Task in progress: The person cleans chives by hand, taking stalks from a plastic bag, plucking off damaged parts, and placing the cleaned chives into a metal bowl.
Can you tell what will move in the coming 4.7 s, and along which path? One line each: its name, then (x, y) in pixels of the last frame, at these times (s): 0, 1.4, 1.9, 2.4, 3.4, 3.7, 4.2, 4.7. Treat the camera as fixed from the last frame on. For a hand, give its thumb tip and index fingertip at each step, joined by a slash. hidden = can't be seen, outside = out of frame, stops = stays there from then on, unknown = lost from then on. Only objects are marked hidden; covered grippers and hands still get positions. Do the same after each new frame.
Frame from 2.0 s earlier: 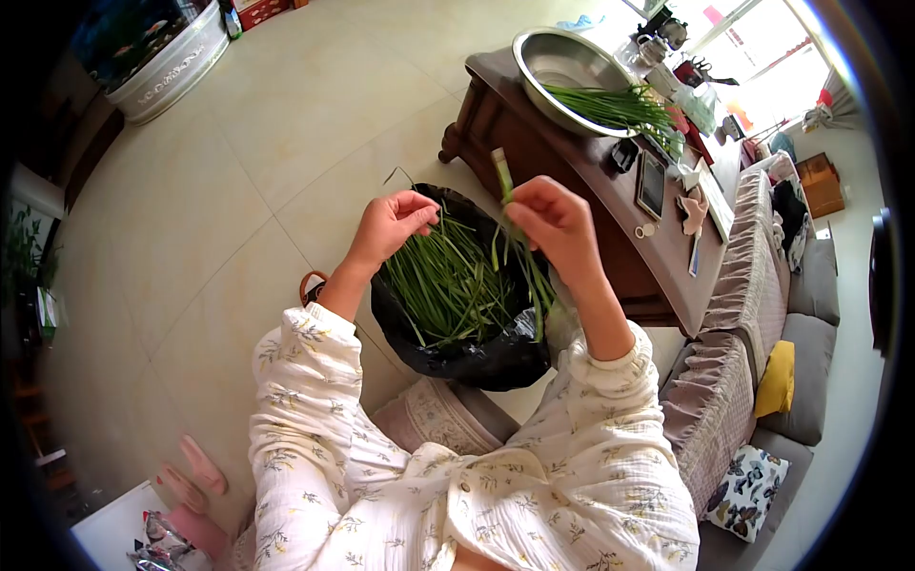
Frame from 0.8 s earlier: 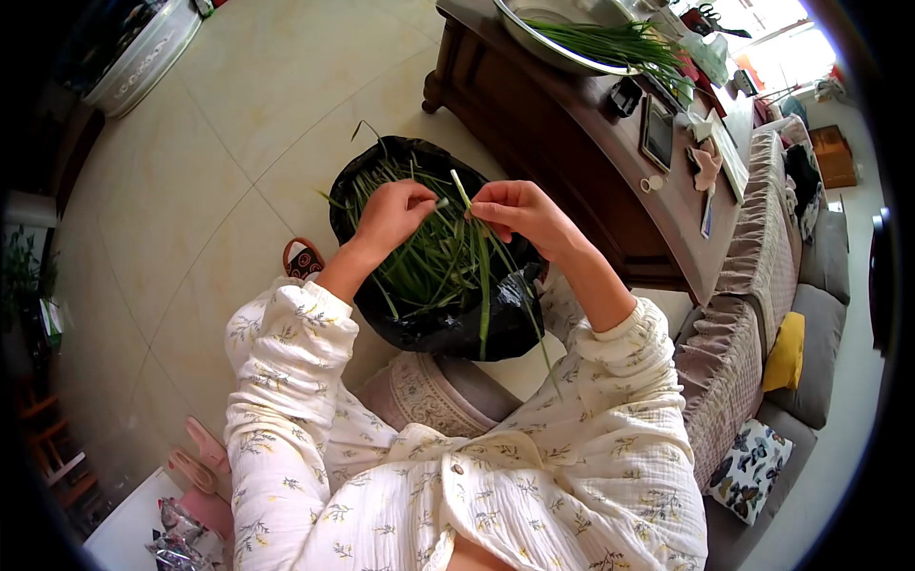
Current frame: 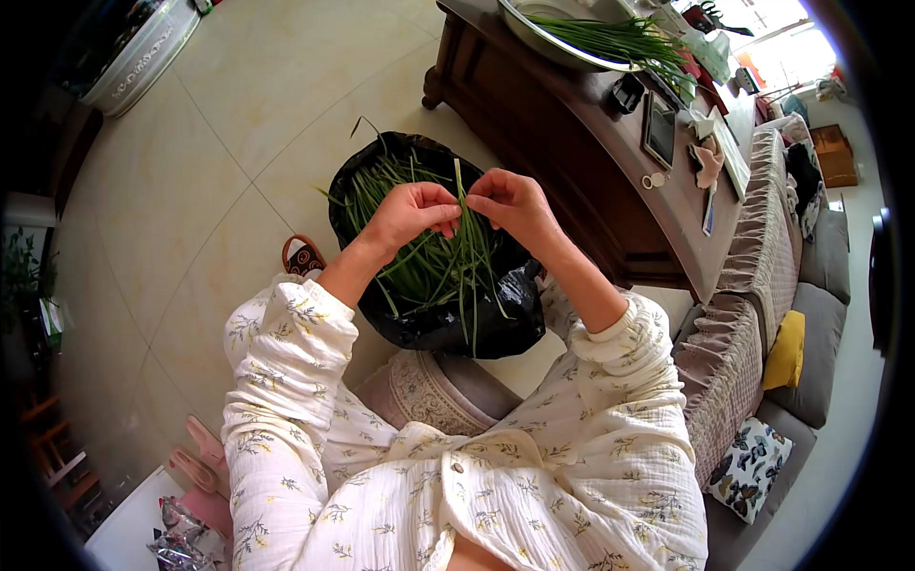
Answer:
green chive stalk: (467, 243) (448, 247) (449, 250) (463, 238) (503, 196) (508, 186) (551, 155) (698, 47)
left hand: (456, 209)/(458, 211) (433, 203)/(443, 211) (442, 212)/(442, 218) (439, 211)/(434, 214) (451, 213)/(454, 208) (482, 235)/(503, 236) (482, 261)/(487, 279) (472, 259)/(470, 232)
right hand: (470, 201)/(475, 201) (462, 197)/(466, 198) (448, 217)/(454, 218) (454, 212)/(455, 223) (509, 155)/(498, 166) (530, 128)/(516, 134) (594, 105)/(582, 103) (726, 16)/(724, 6)

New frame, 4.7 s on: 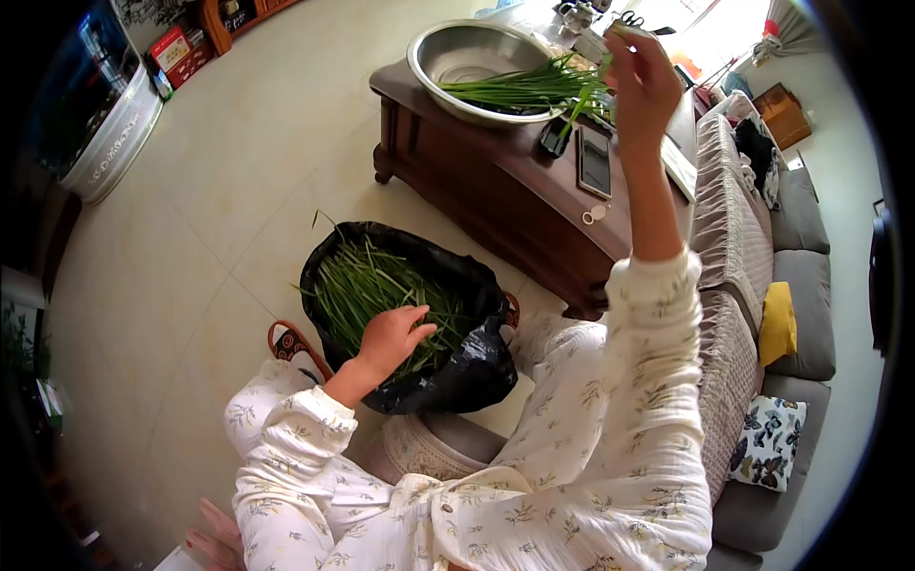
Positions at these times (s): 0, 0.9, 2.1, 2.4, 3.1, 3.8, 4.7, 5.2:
green chive stalk: hidden hidden (371, 298) (385, 304) (367, 289) (355, 269) (442, 327) (470, 323)
left hand: (432, 327)/(426, 304) (317, 269)/(310, 254) (357, 272)/(363, 265) (373, 272)/(375, 266) (346, 242)/(351, 245) (303, 216)/(312, 218) (423, 284)/(428, 290) (411, 277)/(407, 278)
right hand: (613, 46)/(610, 34) (409, 123)/(409, 120) (368, 264)/(371, 265) (388, 252)/(390, 256) (404, 264)/(403, 254) (377, 256)/(352, 284) (425, 301)/(430, 299) (431, 290)/(434, 302)

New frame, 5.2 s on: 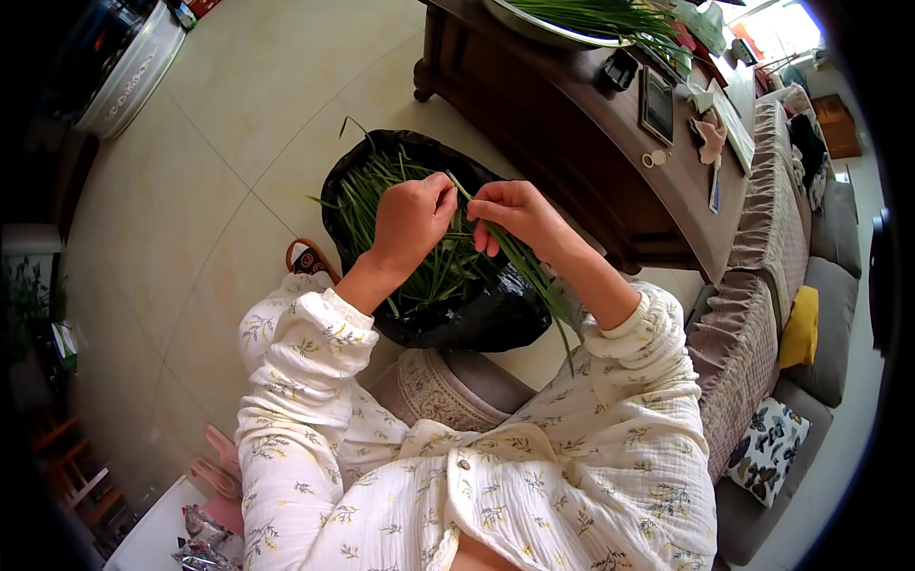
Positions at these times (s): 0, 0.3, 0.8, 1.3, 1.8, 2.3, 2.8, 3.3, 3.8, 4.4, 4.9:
green chive stalk: (515, 253) (519, 257) (527, 268) (537, 179) (531, 169) (550, 165) (612, 129) outside (592, 9) hidden hidden
left hand: (451, 191)/(446, 192) (436, 180)/(429, 182) (422, 190)/(415, 193) (439, 189)/(437, 181) (480, 226)/(505, 248) (476, 264)/(490, 282) (459, 220)/(472, 234) (458, 256)/(457, 244) (394, 177)/(388, 145) (317, 173)/(313, 168) (297, 168)/(296, 163)
right hand: (474, 207)/(476, 222) (473, 213)/(477, 229) (476, 229)/(482, 245) (565, 120)/(540, 127) (583, 89)/(562, 88) (618, 84)/(596, 77) (706, 103)/(693, 94) outside (522, 2)/outside (354, 191)/(358, 185) (347, 174)/(357, 172)

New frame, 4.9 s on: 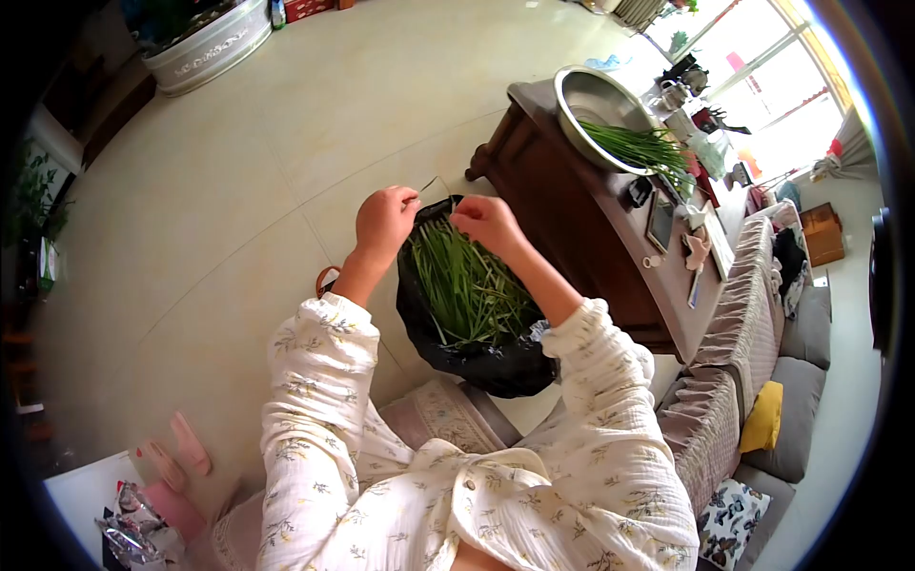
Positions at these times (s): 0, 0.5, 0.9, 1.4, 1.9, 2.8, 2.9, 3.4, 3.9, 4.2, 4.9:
green chive stalk: (465, 264) (564, 295) (515, 310) (506, 321) (515, 309) (518, 310) (519, 312) (528, 306) (539, 310) (567, 272) (588, 246)
left hand: (417, 201)/(415, 197) (486, 221)/(495, 226) (514, 274)/(515, 279) (501, 276)/(500, 287) (498, 270)/(491, 272) (511, 268)/(510, 268) (512, 270)/(512, 270) (517, 265)/(519, 271) (494, 260)/(482, 264) (523, 264)/(525, 259) (538, 272)/(559, 302)
right hand: (453, 220)/(458, 221) (573, 226)/(573, 240) (515, 258)/(517, 270) (500, 286)/(505, 286) (507, 279)/(509, 289) (516, 275)/(511, 285) (514, 281)/(514, 288) (525, 273)/(515, 288) (529, 276)/(521, 292) (574, 234)/(556, 241) (627, 203)/(613, 202)

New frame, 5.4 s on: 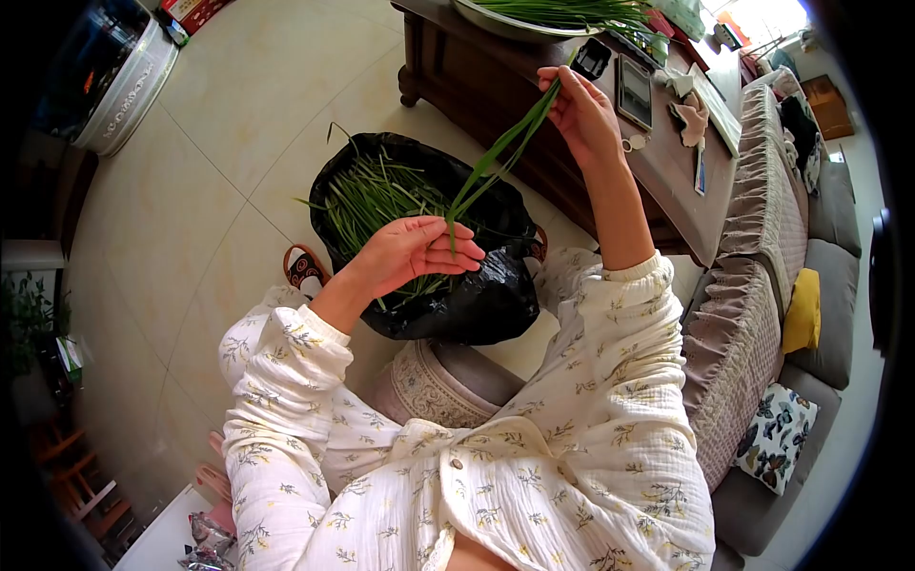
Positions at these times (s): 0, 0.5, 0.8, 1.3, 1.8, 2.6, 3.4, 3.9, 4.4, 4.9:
green chive stalk: (512, 140) (516, 115) (522, 120) outside outside hidden hidden hidden hidden hidden
green chive stalk: hidden hidden hidden hidden hidden hidden (425, 169) (478, 223) (451, 238) (459, 244)
left hand: (438, 219)/(469, 235) (407, 198)/(436, 204) (444, 243)/(442, 232) (412, 206)/(409, 181) (320, 146)/(313, 132) (302, 179)/(297, 180) (328, 169)/(324, 166) (417, 197)/(433, 203) (433, 192)/(439, 197) (422, 192)/(416, 193)
right hand: (565, 69)/(544, 72) (584, 68)/(564, 67) (593, 69)/(574, 67) outside outside (338, 194)/(344, 187) (486, 9)/(482, 23) (475, 121)/(475, 128) (436, 169)/(442, 180) (437, 194)/(448, 207)

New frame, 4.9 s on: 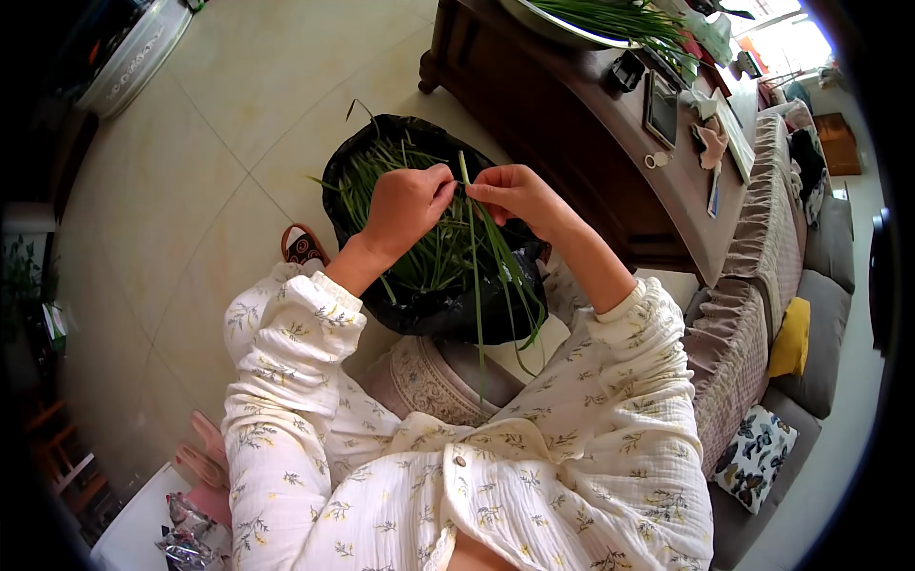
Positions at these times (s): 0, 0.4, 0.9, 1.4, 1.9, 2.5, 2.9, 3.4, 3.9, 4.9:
green chive stalk: (486, 243) (492, 248) (470, 246) (468, 245) (480, 246) (479, 244) (476, 247) (466, 238) (472, 241) (529, 198)
left hand: (453, 185)/(445, 185) (428, 189)/(422, 186) (450, 174)/(456, 170) (440, 165)/(456, 169) (440, 166)/(445, 167) (451, 179)/(443, 181) (456, 180)/(456, 177) (456, 183)/(457, 173) (450, 183)/(450, 170) (381, 131)/(381, 138)
right hand: (468, 189)/(478, 203) (472, 199)/(478, 214) (453, 200)/(451, 210) (456, 188)/(445, 208) (456, 193)/(448, 206) (469, 178)/(453, 202) (461, 201)/(461, 213) (473, 190)/(476, 203) (467, 192)/(474, 206) (536, 119)/(516, 129)

